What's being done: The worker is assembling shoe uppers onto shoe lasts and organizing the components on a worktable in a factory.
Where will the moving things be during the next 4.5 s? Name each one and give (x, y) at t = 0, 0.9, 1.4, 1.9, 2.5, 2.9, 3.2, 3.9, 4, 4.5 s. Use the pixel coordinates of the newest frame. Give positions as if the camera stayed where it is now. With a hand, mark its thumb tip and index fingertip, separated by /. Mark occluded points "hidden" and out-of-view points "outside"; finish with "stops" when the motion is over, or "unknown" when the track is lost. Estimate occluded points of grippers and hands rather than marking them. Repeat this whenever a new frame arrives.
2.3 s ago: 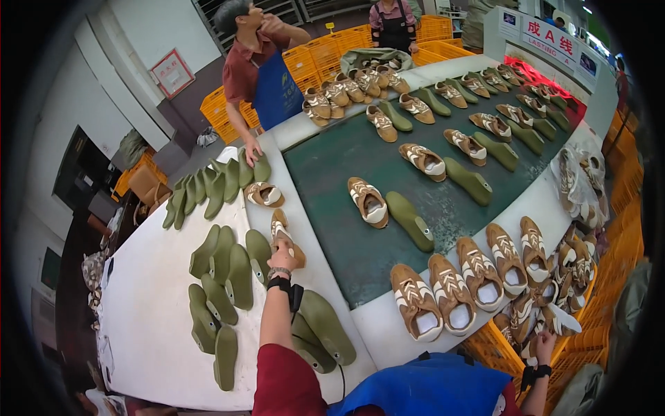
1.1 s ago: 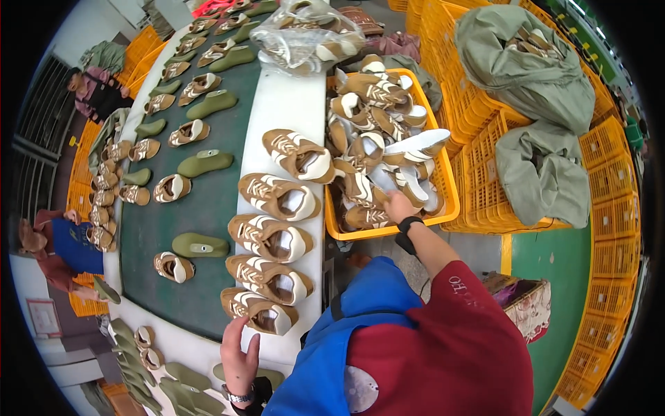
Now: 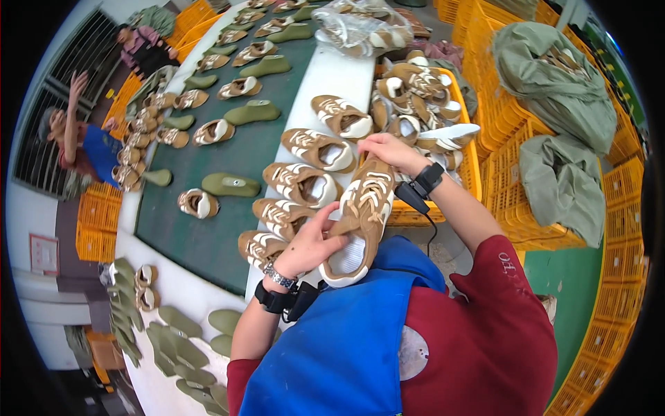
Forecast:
brown and white shoe upper: (359, 218) (291, 221) (269, 225) (263, 226) (263, 224) (266, 235) (264, 218) (257, 226) (253, 230) (226, 241)
left hand: (344, 241)/(337, 204) (271, 221)/(265, 201) (257, 241)/(229, 231) (256, 242)/(248, 234) (272, 241)/(269, 221) (271, 260)/(272, 253) (265, 238)/(249, 221) (264, 246)/(232, 224) (259, 249)/(223, 230) (242, 272)/(249, 262)
right hand: (359, 149)/(359, 153) (305, 213)/(285, 190) (298, 233)/(267, 221) (296, 237)/(269, 234) (288, 224)/(274, 210) (292, 207)/(285, 193) (279, 220)/(264, 203) (273, 226)/(253, 218) (273, 227)/(252, 219) (261, 235)/(241, 220)

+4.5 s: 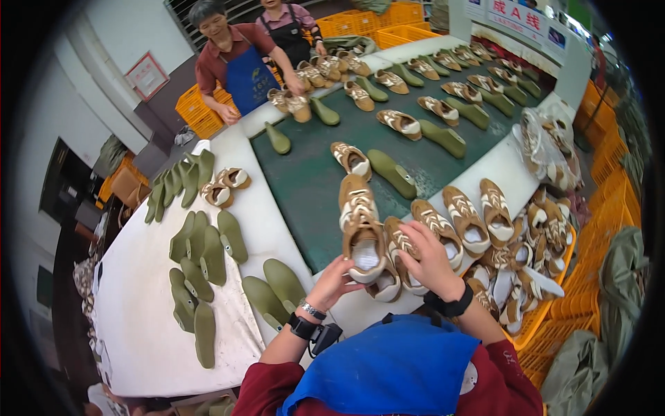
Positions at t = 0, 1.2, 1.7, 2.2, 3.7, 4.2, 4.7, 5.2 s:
brown and white shoe upper: (361, 227) (299, 209) (299, 209) (303, 207) (307, 182) stops
green shoe last: (232, 235) (235, 240) (339, 198) (351, 198) stops
brown and white shoe upper: hidden hidden hidden hidden (514, 312) (532, 268) (454, 236) (467, 229)
left hand: (353, 260)/(360, 256) (237, 248)/(224, 237) (335, 212)/(328, 196) (311, 231)/(299, 221) (375, 239)/(387, 222) (498, 278)/(499, 256) (412, 233)/(408, 227) (375, 281)/(357, 262)
right hand: (405, 252)/(404, 230) (467, 252)/(466, 245) (488, 264)/(488, 258) (500, 271)/(500, 267) (500, 305)/(510, 306) (532, 304)/(516, 290) (459, 262)/(453, 242) (529, 270)/(534, 266)

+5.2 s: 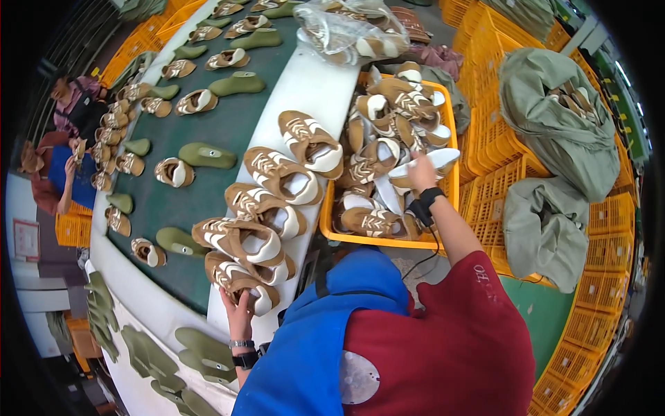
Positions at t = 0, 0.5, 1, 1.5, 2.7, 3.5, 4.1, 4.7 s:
brown and white shoe upper: (428, 166) (410, 166) (298, 119) stops
brown and white shoe upper: hidden hidden hidden (389, 203) (272, 244) (287, 152) stops
brown and white shoe upper: hidden hidden hidden hidden hidden (371, 213) (360, 224) (341, 210)
left hand: (244, 295)/(224, 285) (212, 295)/(188, 287) (251, 283)/(229, 266) (249, 290)/(232, 274) (212, 235)/(206, 225) (248, 295)/(229, 281) (234, 298)/(218, 284) (291, 275)/(267, 238)
right hand: (408, 163)/(412, 154) (419, 177)/(420, 168) (298, 132)/(294, 117) (386, 212)/(386, 205) (307, 225)/(289, 255) (377, 172)/(373, 166) (359, 228)/(354, 203) (359, 175)/(353, 173)

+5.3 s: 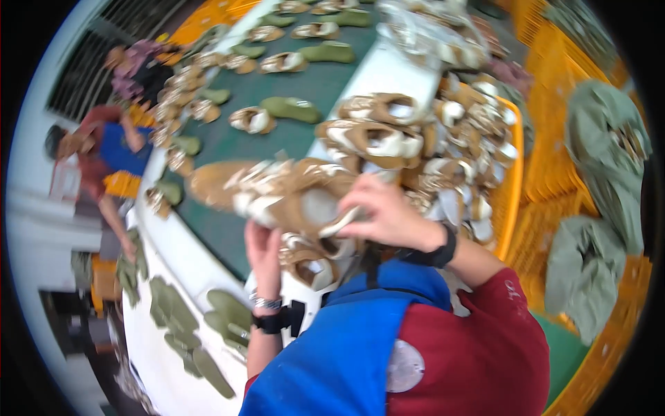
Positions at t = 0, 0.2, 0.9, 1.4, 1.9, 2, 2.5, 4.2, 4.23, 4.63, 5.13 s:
brown and white shoe upper: (279, 196) (335, 175) stops
brown and white shoe upper: hidden hidden (473, 222) (482, 215) (302, 280) (276, 294) (196, 329) (199, 361) (197, 362) (192, 362) (182, 310)
left hand: (276, 231)/(263, 212) (289, 240)/(271, 224) (290, 263)/(279, 248) (269, 246)/(260, 230) (269, 250)/(274, 237) (249, 267)/(254, 252) (235, 314)/(216, 300) (225, 348)/(217, 341) (222, 347)/(214, 340) (218, 340)/(207, 331) (217, 329)/(198, 320)
right hand: (345, 232)/(343, 207) (369, 201)/(366, 182) (473, 233)/(485, 227) (500, 244)/(497, 228) (391, 278)/(365, 241) (364, 287)/(339, 251) (248, 323)/(233, 313) (226, 312)/(214, 303) (226, 314)/(214, 306) (227, 337)/(213, 327) (220, 300)/(216, 293)

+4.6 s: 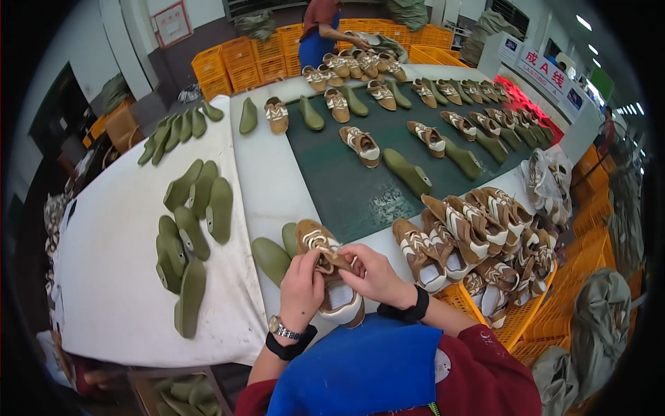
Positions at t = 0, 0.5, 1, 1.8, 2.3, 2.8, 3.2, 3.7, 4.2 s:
brown and white shoe upper: (328, 268) (332, 210) (318, 171) (328, 166) stops
green shoe last: (291, 238) (291, 238) (291, 238) (349, 219) (360, 191) (369, 186) (379, 187) stops
green shoe last: (270, 260) (270, 260) (270, 260) (270, 260) (270, 260) (270, 260) (312, 255) (312, 258) (311, 247)
left hand: (316, 271)/(318, 252) (304, 259)/(294, 235) (299, 301)/(280, 275) (303, 299)/(278, 272) unknown
right hand: (344, 273)/(343, 253) (343, 237)/(343, 228) (327, 198)/(323, 189) (361, 210)/(355, 206) (370, 204)/(371, 193) (366, 210)/(362, 197) (323, 294)/(311, 265) (327, 285)/(314, 266) (327, 285)/(315, 267)

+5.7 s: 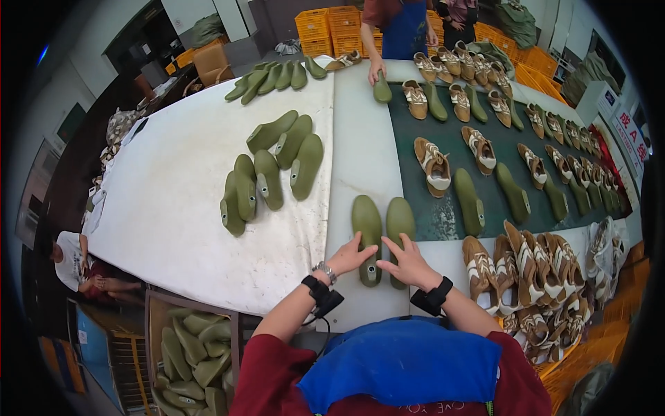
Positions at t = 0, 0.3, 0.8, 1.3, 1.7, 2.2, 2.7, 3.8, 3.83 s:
green shoe last: (400, 237) (413, 231) stops
green shoe last: (366, 237) (381, 235) stops
green shoe last: (306, 166) (306, 162) (325, 212) stops
green shoe last: (292, 140) (292, 140) (292, 140) (304, 150) (345, 194) stops
green shoe last: (268, 179) (268, 179) (268, 179) (268, 179) (265, 177) (295, 200) (306, 223) stops
green shoe last: (245, 186) (245, 186) (245, 186) (245, 186) (242, 176) (275, 207) (278, 241) stops
green shoe last: (231, 206) (231, 206) (231, 206) (231, 206) (231, 206) (231, 206) (238, 206) (266, 179) (266, 179)
green shoe last: (270, 131) (270, 131) (270, 131) (270, 131) (270, 131) (270, 131) (270, 131) (354, 131) (361, 132)
left hand: (372, 248)/(357, 226) (304, 180)/(288, 161) (326, 208)/(317, 192) (303, 173)/(290, 174) (272, 193)/(255, 181) (280, 212)/(272, 213) (241, 226)/(228, 220) (346, 145)/(340, 129) (355, 146)/(352, 132)
right hand: (381, 265)/(387, 238) (375, 268)/(386, 240) (380, 271)/(392, 245) stops

